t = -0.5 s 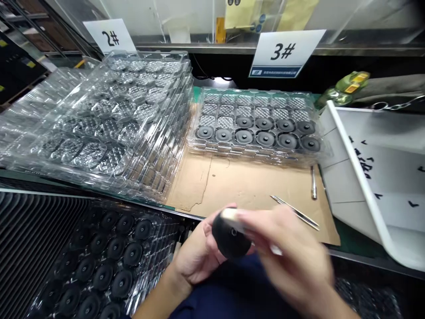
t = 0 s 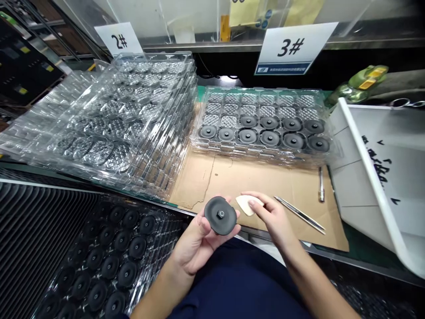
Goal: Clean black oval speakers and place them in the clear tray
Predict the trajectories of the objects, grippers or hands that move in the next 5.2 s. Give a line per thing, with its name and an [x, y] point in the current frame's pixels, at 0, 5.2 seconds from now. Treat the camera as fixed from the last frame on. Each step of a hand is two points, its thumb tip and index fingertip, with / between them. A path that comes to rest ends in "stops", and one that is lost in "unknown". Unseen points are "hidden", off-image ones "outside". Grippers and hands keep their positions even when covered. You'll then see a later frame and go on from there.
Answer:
empty clear plastic tray: [121, 106] [44, 100]
left hand: [210, 217]/[220, 197] outside

